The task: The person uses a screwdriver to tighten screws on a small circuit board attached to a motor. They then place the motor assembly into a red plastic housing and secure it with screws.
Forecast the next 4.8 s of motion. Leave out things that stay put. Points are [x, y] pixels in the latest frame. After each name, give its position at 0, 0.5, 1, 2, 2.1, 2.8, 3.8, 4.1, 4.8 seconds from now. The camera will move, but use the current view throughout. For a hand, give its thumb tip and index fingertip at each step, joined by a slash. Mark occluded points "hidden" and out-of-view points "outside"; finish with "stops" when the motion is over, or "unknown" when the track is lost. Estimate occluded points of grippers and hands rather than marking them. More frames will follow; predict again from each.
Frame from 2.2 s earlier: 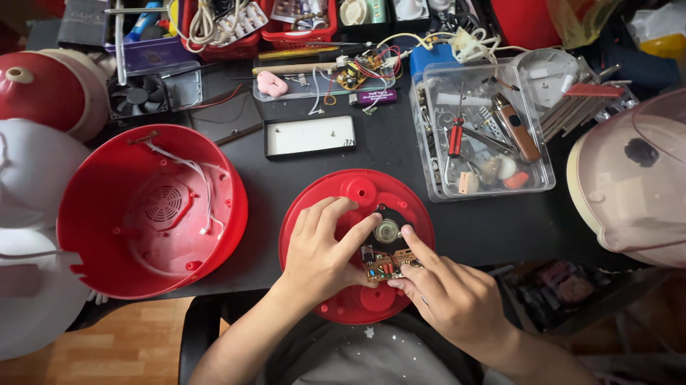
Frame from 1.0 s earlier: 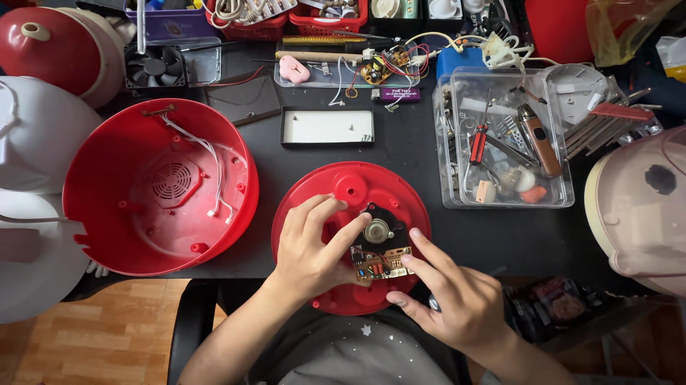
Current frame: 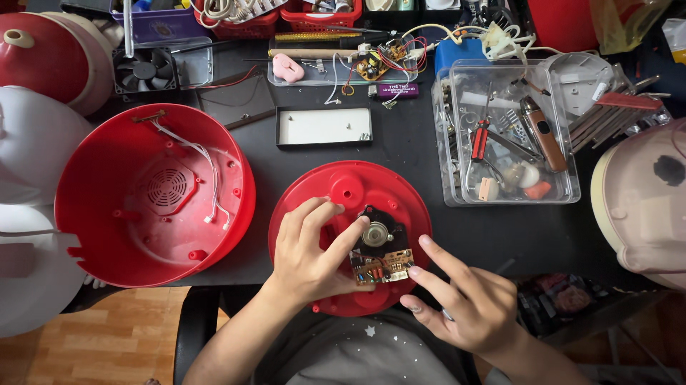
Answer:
dark gray electric screwdriver: [447, 313] hidden hidden [453, 102] [447, 106] [444, 110] [425, 111] [432, 111] [443, 113]
right hand: [404, 297]/[414, 271] [402, 299]/[409, 276] [432, 256]/[438, 236] [384, 121]/[376, 130] [379, 126]/[372, 136] [366, 138]/[361, 140] [358, 139]/[362, 142] [369, 129]/[369, 137] [386, 130]/[372, 131]

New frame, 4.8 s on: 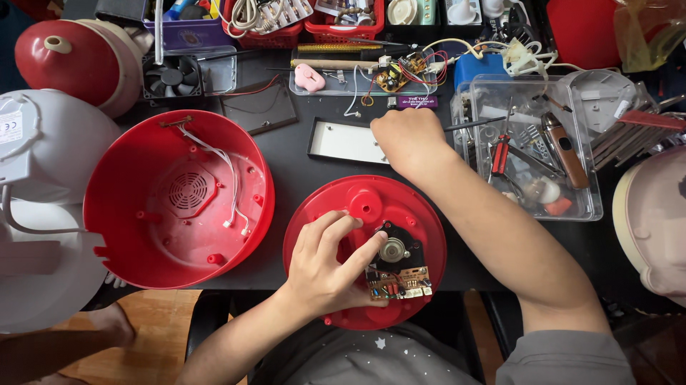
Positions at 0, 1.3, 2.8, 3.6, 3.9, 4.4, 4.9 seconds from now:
dark gray electric screwdriver: [461, 126] [467, 127] [503, 148] [491, 149] [492, 149] [488, 147] hidden
right hand: [403, 141]/[389, 142] [404, 146]/[398, 149] [405, 218]/[415, 217] [395, 227]/[406, 222] [398, 223]/[412, 221] [390, 219]/[411, 218] [414, 211]/[395, 202]

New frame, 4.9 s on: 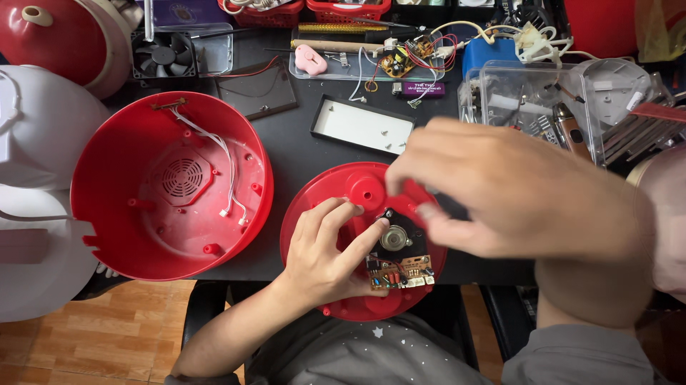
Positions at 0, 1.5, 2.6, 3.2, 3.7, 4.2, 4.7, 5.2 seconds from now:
dark gray electric screwdriver: hidden [443, 198] [421, 173] [417, 203] [420, 198] [427, 200] [433, 202] [428, 194]
right hand: [423, 206]/[402, 195] [419, 223]/[424, 191] [413, 217]/[386, 195] [420, 241]/[399, 223] [415, 244]/[384, 214] [460, 264]/[381, 234] [416, 246]/[382, 225] [453, 231]/[382, 212]

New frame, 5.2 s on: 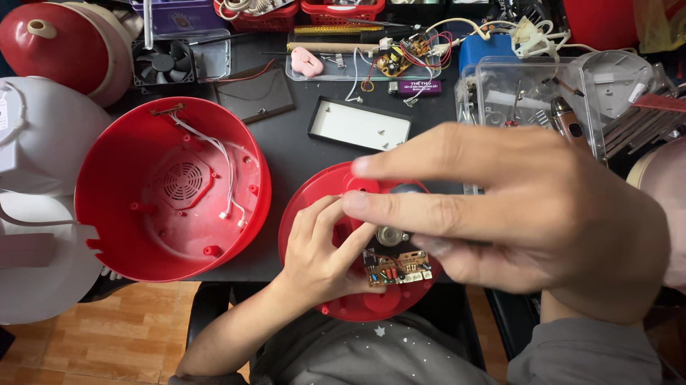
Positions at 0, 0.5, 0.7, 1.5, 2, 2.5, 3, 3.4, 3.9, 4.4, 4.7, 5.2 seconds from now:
circuit board with black motor mount: [394, 251] [396, 258] [396, 266] [397, 259] [388, 254] [387, 251] [387, 251] [386, 249] [390, 242] stops
dark gray electric screwdriver: [406, 190] [408, 206] [409, 212] [408, 218] [408, 221] [408, 233] [412, 245] [415, 237] [447, 191] [499, 126] [475, 129] [465, 128]
left hand: [393, 289]/[376, 216] [389, 294]/[372, 221] [392, 292]/[377, 215] [392, 286]/[362, 217] [395, 284]/[373, 210] [393, 284]/[372, 211] [393, 285]/[373, 211] [394, 282]/[373, 211] [393, 284]/[371, 210] [397, 273]/[371, 213] stops
right hand: [431, 227]/[363, 209] [431, 256]/[354, 216] [415, 232]/[366, 241] [440, 249]/[361, 225] [421, 234]/[374, 227] [419, 239]/[386, 227] [414, 248]/[395, 230] [409, 252]/[393, 226] [405, 220]/[398, 186] [411, 115]/[393, 118] [402, 124]/[396, 134] [385, 129]/[389, 138]

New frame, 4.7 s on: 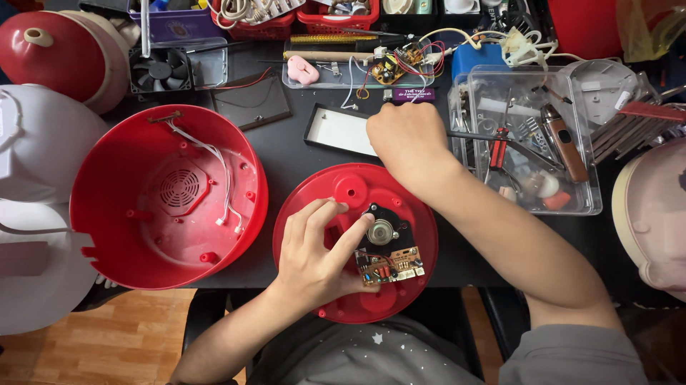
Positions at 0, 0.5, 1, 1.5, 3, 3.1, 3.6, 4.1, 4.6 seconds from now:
circuit board with black motor mount: [386, 247] [387, 247] [385, 245] [373, 228] stops
dark gray electric screwdriver: [469, 136] [459, 134] [464, 133] hidden [443, 163] [439, 163] [434, 167] [427, 178] [420, 194]
small silver screw: [373, 207] [374, 206] [371, 206] [355, 190] stops
left hand: [395, 276]/[369, 217] [395, 275]/[368, 217] [395, 279]/[367, 217] [384, 269]/[349, 199] stops
right hand: [398, 130]/[392, 140] [382, 136]/[386, 144] [389, 130]/[388, 137] [403, 205]/[406, 210] [421, 182]/[426, 162] [419, 181]/[424, 161] [413, 184]/[414, 165] [406, 203]/[394, 165] [425, 205]/[380, 167]

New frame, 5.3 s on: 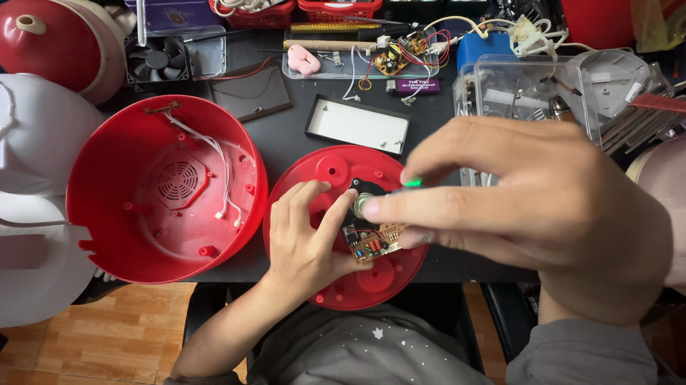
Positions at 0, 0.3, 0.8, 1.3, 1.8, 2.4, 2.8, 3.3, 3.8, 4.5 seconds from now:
dark gray electric screwdriver: [416, 186] [404, 210] [409, 200] [412, 199] [427, 175] [421, 187] [417, 194] [412, 204] [480, 179] [436, 196]
right hand: [402, 232]/[372, 213] [425, 244]/[369, 240] [424, 227]/[380, 229] [398, 237]/[374, 223] [403, 230]/[365, 197] [432, 225]/[372, 213] [436, 242]/[375, 220] [432, 229]/[378, 234] [421, 226]/[416, 190] [430, 196]/[381, 154]

